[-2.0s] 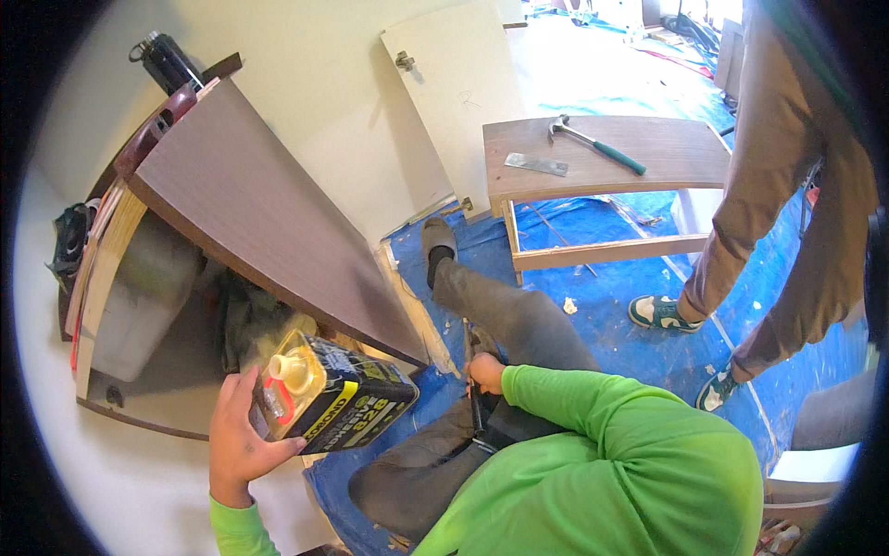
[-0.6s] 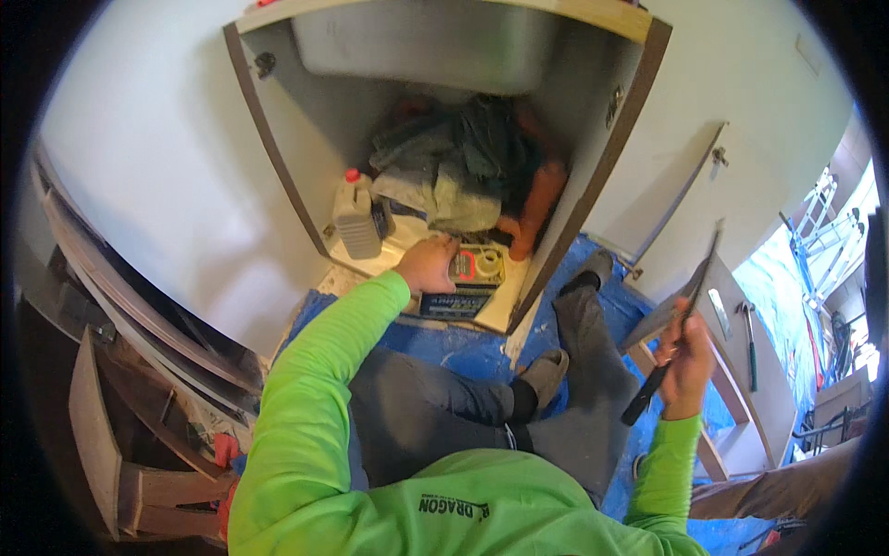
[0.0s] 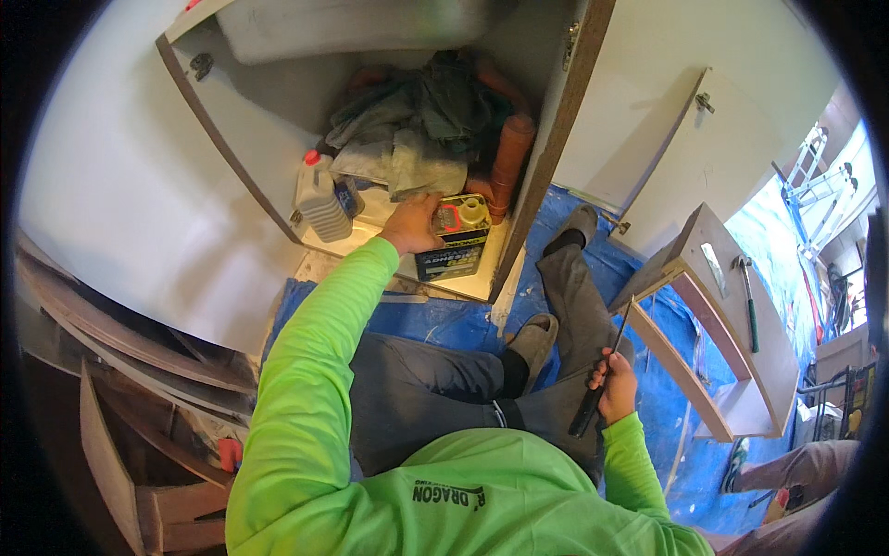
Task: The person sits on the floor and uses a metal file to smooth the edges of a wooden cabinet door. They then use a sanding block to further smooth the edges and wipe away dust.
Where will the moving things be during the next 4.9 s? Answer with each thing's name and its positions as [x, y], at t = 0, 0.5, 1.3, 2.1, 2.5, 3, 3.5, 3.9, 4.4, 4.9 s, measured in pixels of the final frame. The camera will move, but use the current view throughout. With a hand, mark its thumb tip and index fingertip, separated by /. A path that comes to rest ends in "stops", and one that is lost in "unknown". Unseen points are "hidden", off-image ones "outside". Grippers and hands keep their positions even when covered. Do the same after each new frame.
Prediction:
metal file with black handle: [607, 367] [585, 363] [471, 324] [512, 329] [489, 340] [480, 320] stops
left hand: [440, 244]/[438, 194] [446, 251]/[445, 229] [455, 354]/[446, 343] [501, 288]/[482, 289] [486, 304]/[474, 296] [382, 334]/[372, 319] [374, 336]/[361, 319] stops
right hand: [614, 355]/[605, 352] [595, 346]/[580, 351] [472, 317]/[465, 322] [515, 318]/[507, 320] [503, 321]/[490, 325] [483, 309]/[474, 318] [485, 303]/[476, 313] [486, 303]/[475, 313] [491, 298]/[478, 305] [490, 299]/[477, 305]

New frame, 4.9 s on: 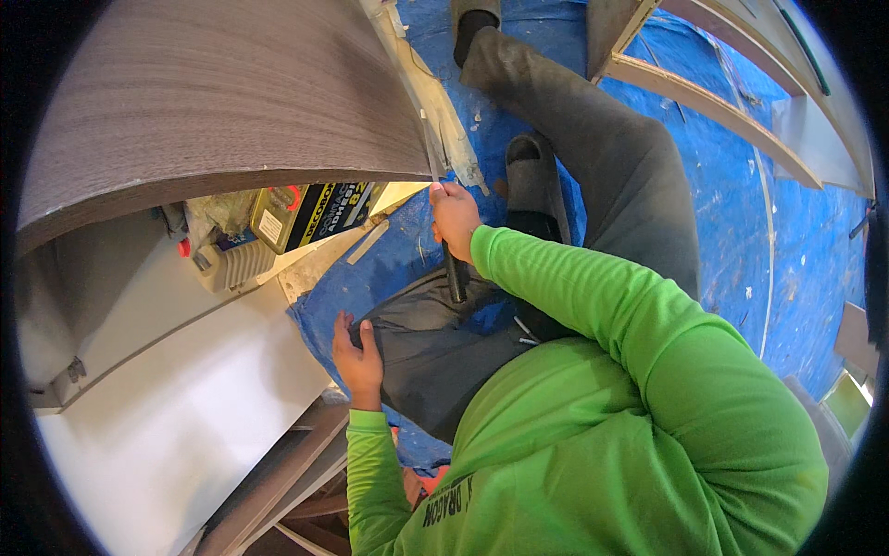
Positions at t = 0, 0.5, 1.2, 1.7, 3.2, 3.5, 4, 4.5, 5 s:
metal file with black handle: [440, 206] [449, 213] [446, 210] [454, 208] [448, 202] [437, 208] [448, 204] [519, 168] [512, 156]
left hand: [365, 323]/[341, 313] [366, 326]/[340, 317] [366, 323]/[338, 310] [367, 329]/[340, 316] [367, 324]/[337, 306] [368, 325]/[336, 308] [368, 323]/[339, 306] [456, 200]/[447, 162] [452, 206]/[446, 180]
right hand: [433, 183]/[427, 201] [441, 191]/[436, 204] [446, 188]/[439, 199] [453, 185]/[447, 195] [444, 179]/[436, 195] [435, 189]/[427, 206] [440, 190]/[439, 195] [508, 143]/[505, 153] [503, 125]/[496, 142]

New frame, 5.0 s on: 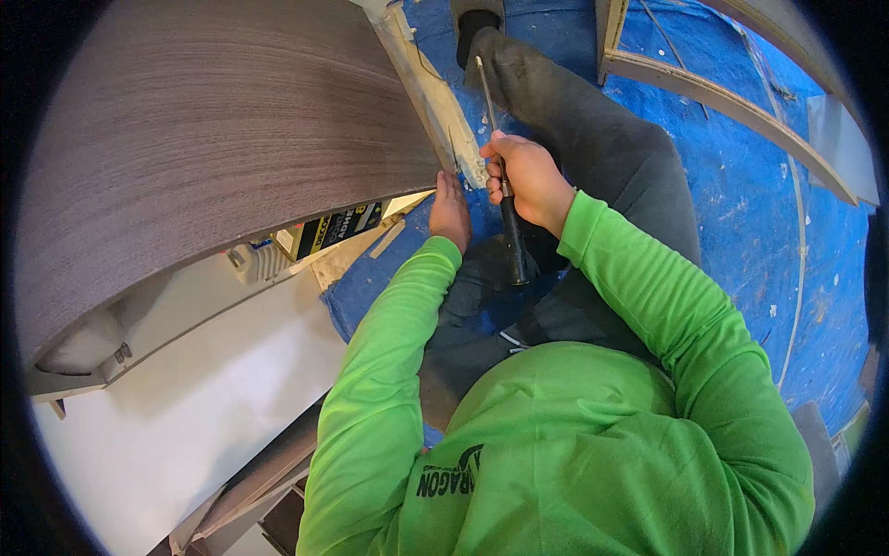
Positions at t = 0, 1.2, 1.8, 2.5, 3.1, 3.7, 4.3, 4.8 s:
metal file with black handle: [501, 167] [494, 167] [470, 204] [419, 226] [408, 238] [408, 220] [382, 220] [369, 227]
left hand: [462, 208]/[457, 182] [470, 240]/[464, 234] [494, 254]/[495, 249] [423, 251]/[442, 250] [410, 262]/[431, 271] [406, 242]/[423, 259] [381, 233]/[400, 252] [367, 244]/[392, 256]
right hand: [491, 136]/[485, 153] [487, 134]/[478, 154] [463, 196]/[460, 207] [414, 233]/[425, 189] [400, 240]/[411, 189] [398, 212]/[411, 169] [364, 217]/[379, 161] [348, 221]/[366, 162]

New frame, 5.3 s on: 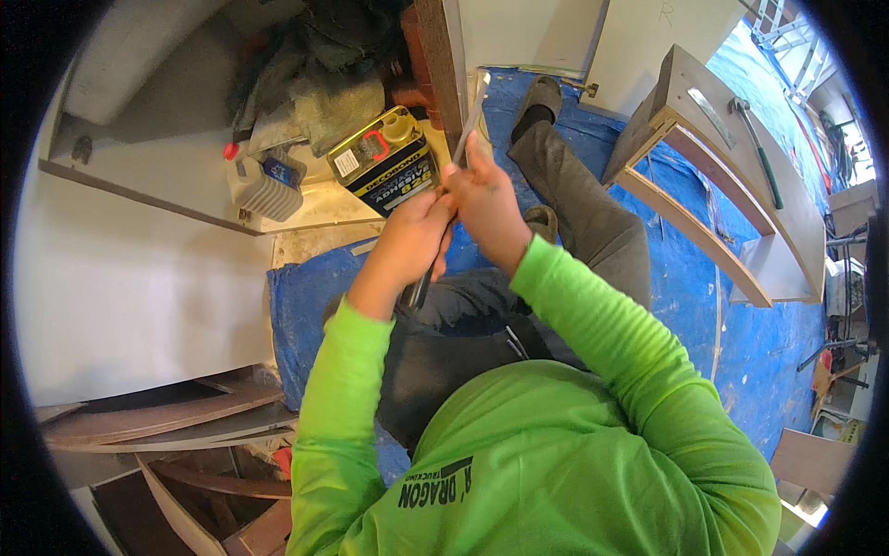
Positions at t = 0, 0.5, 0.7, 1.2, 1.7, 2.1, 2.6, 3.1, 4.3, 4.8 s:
metal file with black handle: [451, 183] [434, 181] [441, 163] [436, 146] [451, 144] [459, 223] [451, 253] [449, 252] [439, 199] [410, 150]
left hand: [451, 195]/[456, 218] [438, 203]/[445, 231] [441, 177]/[444, 207] [432, 164]/[439, 191] [453, 154]/[453, 184] [464, 265]/[462, 266] [451, 293]/[452, 291] [452, 282]/[453, 284] [433, 236]/[431, 233] [397, 203]/[399, 195]
right hand: [442, 172]/[466, 140] [431, 170]/[458, 130] [438, 146]/[461, 117] [432, 132]/[462, 100] [446, 124]/[473, 97] [531, 143]/[536, 128] [513, 150]/[498, 147] [500, 165]/[488, 165] [435, 192]/[424, 214] [406, 152]/[401, 179]

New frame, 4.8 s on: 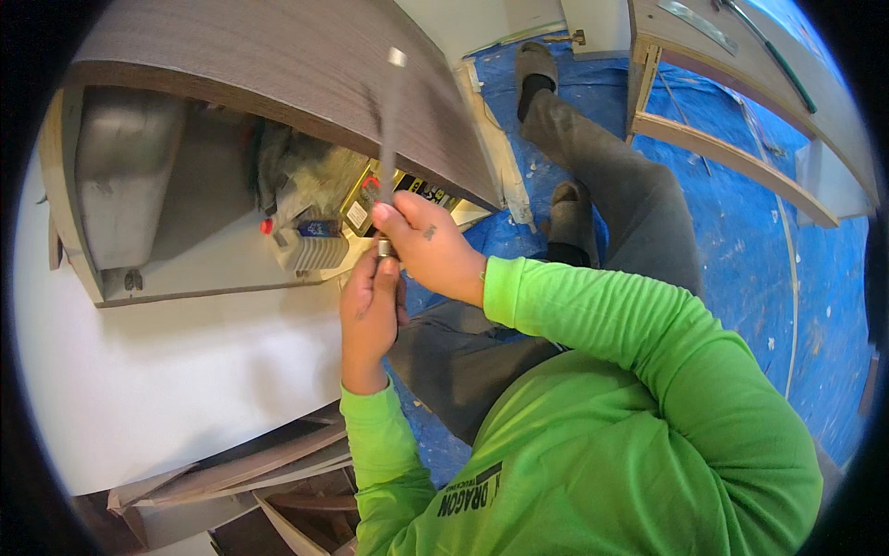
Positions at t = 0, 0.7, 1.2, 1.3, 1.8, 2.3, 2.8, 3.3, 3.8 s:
metal file with black handle: [385, 202] [424, 231] [426, 196] [422, 198] [495, 169] [515, 177] [520, 187] [523, 192] [501, 223]
left hand: [388, 256]/[396, 241] [421, 272]/[430, 282] [427, 236]/[441, 242] [423, 248]/[440, 247] [391, 157]/[397, 116] [394, 187]/[396, 171] [378, 161]/[373, 148] [391, 152]/[397, 140] [408, 268]/[401, 277]
right hand: [376, 210]/[389, 228] [415, 224]/[415, 251] [419, 192]/[418, 212] [417, 199]/[417, 217] [490, 162]/[488, 189] [505, 177]/[507, 198] [514, 178]/[508, 199] [516, 182]/[513, 203] [497, 206]/[490, 227]

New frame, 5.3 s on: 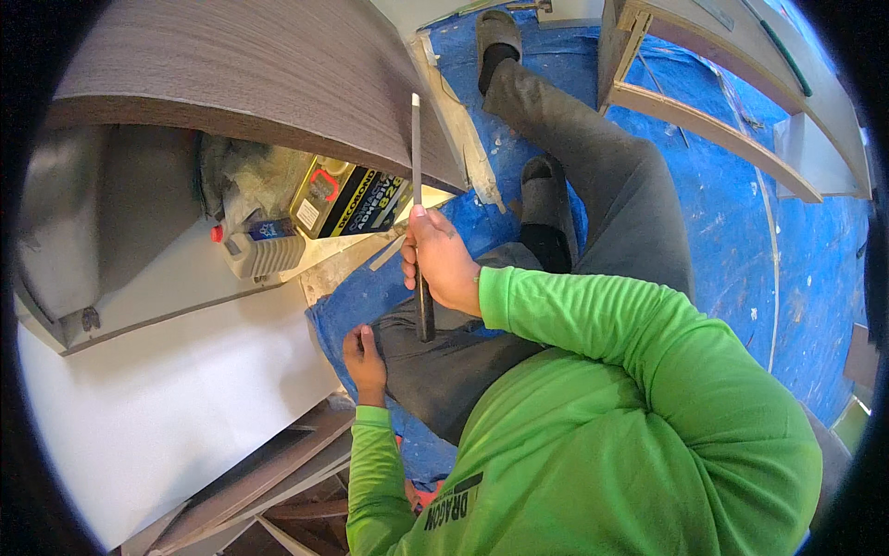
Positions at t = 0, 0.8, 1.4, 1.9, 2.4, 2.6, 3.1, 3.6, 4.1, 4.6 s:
metal file with black handle: [418, 218] [428, 215] [379, 208] [403, 213] [394, 199] [421, 220] [451, 224] [444, 204] [465, 208] [543, 198]
left hand: [365, 330]/[366, 330] [364, 327]/[362, 325] [364, 328]/[361, 326] [363, 327]/[359, 324] [364, 326]/[360, 323] [363, 328]/[359, 326] [365, 326]/[361, 324] [365, 325]/[360, 324] [366, 326]/[359, 324] [467, 189]/[463, 176]
right hand: [414, 208]/[407, 235] [422, 199]/[418, 223] [373, 192]/[368, 223] [395, 200]/[393, 230] [394, 189]/[383, 215] [420, 203]/[409, 224] [450, 205]/[440, 223] [442, 188]/[435, 209] [464, 188]/[452, 202] [535, 187]/[538, 217]

